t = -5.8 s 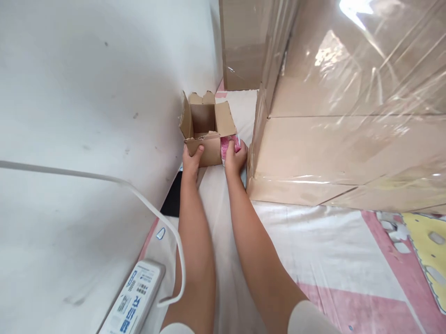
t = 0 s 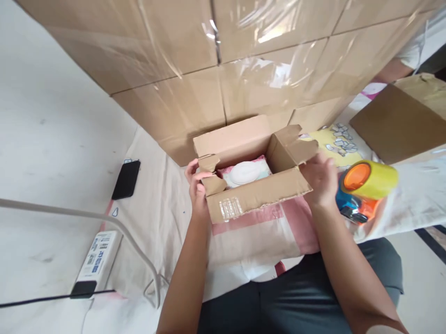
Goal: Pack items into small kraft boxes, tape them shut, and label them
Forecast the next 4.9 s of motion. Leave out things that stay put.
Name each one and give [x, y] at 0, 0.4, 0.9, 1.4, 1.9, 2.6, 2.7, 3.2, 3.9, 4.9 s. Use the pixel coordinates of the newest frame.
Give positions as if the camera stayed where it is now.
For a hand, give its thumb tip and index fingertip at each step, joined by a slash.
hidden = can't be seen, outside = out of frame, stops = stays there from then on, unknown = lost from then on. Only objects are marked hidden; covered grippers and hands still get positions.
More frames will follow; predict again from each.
small kraft box with torn flaps: [251, 172] [249, 173] [249, 166] [257, 178] [260, 180] [260, 182] [256, 181] [250, 180] [241, 173] [238, 175]
orange and blue tape dispenser with yellow roll: [364, 190] [364, 190] [364, 190] [364, 190] [364, 190] [364, 190] [364, 190] [359, 189] [344, 190] [366, 189]
left hand: [199, 185]/[211, 177] [210, 187]/[201, 156] [214, 199]/[218, 167] [224, 191]/[205, 165] [228, 194]/[214, 164] [222, 194]/[229, 183] [229, 193]/[232, 180] [266, 199]/[261, 174] [275, 197]/[274, 176] [343, 226]/[343, 238]
right hand: [322, 158]/[298, 147] [292, 180]/[286, 158] [310, 175]/[285, 168] [309, 177]/[307, 152] [313, 171]/[319, 138] [315, 169]/[303, 168] [374, 166]/[366, 159] [349, 176]/[361, 160] [338, 187]/[328, 183] [395, 181]/[350, 190]

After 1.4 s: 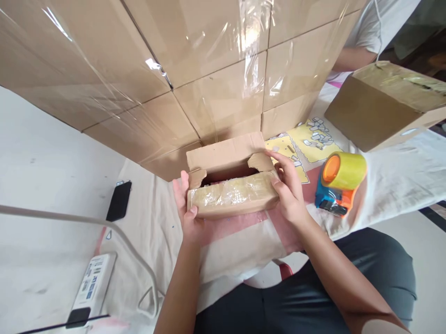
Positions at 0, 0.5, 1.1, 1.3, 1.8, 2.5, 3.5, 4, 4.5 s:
small kraft box with torn flaps: [231, 184] [234, 185] [236, 187] [235, 186] [228, 186] [217, 181] stops
orange and blue tape dispenser with yellow roll: [339, 183] [339, 183] [339, 183] [339, 183] [332, 181] [314, 185] [327, 182] [323, 191] [328, 190]
strip of clear tape: hidden hidden hidden hidden hidden hidden [321, 222] [320, 241] [326, 241]
left hand: [195, 202]/[174, 180] [197, 205]/[182, 178] [194, 205]/[203, 193] [200, 204]/[205, 190] [239, 204]/[231, 180] [247, 200]/[240, 181] [314, 222]/[317, 233] [313, 254]/[319, 264] [316, 260]/[327, 267]
right hand: [272, 178]/[269, 154] [274, 172]/[275, 140] [276, 169]/[266, 170] [322, 160]/[313, 155] [320, 169]/[332, 152] [306, 183]/[301, 179] [351, 171]/[319, 184] [351, 167]/[314, 181] [330, 183]/[313, 179]

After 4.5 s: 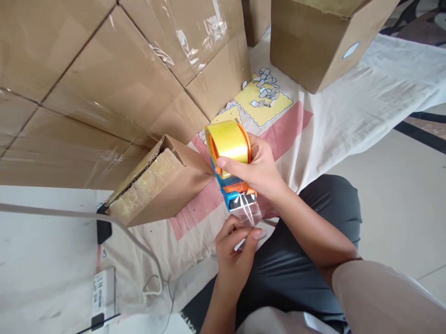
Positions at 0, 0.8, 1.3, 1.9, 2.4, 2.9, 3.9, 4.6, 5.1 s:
orange and blue tape dispenser with yellow roll: [231, 162] [234, 160] [230, 205] [257, 144] [255, 139] [255, 139] [255, 139] [261, 140] [261, 114]
strip of clear tape: [247, 213] [242, 214] [215, 211] [193, 209] [188, 215] [170, 203] [146, 183] stops
left hand: [257, 229]/[265, 233] [241, 217]/[250, 223] [189, 227]/[194, 231] [189, 216]/[198, 215] [190, 221]/[195, 228] [159, 231]/[167, 236] [142, 212]/[138, 205] [158, 216]/[153, 213] unknown
right hand: [215, 158]/[225, 153] [245, 119]/[225, 149] [216, 145]/[220, 188] [256, 112]/[259, 118] [180, 213]/[178, 222] [136, 204]/[139, 208] [130, 167]/[130, 160] [245, 137]/[261, 108] [241, 123]/[242, 112]

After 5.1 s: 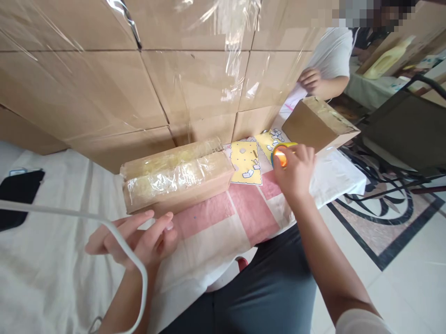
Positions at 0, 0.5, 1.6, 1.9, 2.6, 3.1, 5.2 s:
small kraft box with torn flaps: [177, 178] [177, 178] [177, 178] [177, 178] [177, 178] [185, 171] [177, 184]
orange and blue tape dispenser with yellow roll: [283, 158] [288, 165] stops
small white label sticker: hidden hidden [238, 191] [239, 192] [248, 179] [236, 179] hidden
right hand: [275, 157]/[275, 150] [254, 173]/[252, 175] [259, 175]/[259, 180] [253, 177]/[256, 171] [253, 175]/[252, 180] [238, 176]/[238, 180] [224, 220]/[237, 155]

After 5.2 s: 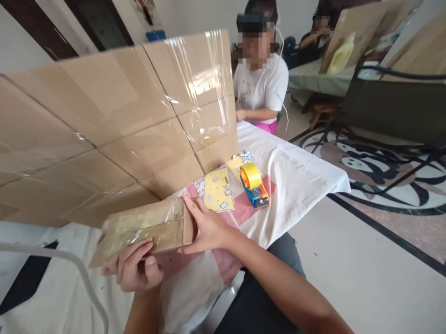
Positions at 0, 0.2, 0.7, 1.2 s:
small kraft box with torn flaps: [145, 232] [174, 234] [347, 173] [262, 132]
strip of clear tape: [143, 227] [169, 224] [358, 155] [264, 122]
left hand: [151, 256]/[146, 248] [135, 257]/[119, 249] [146, 243]/[138, 238] [177, 234]/[179, 230]
right hand: [181, 261]/[184, 195] [196, 258]/[202, 197] [328, 195]/[424, 161] [266, 150]/[287, 123]

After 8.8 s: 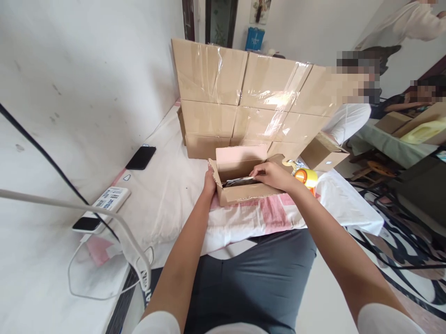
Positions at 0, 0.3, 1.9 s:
right hand: [253, 178]/[251, 181] [294, 158]/[289, 152] [276, 178]/[278, 169]

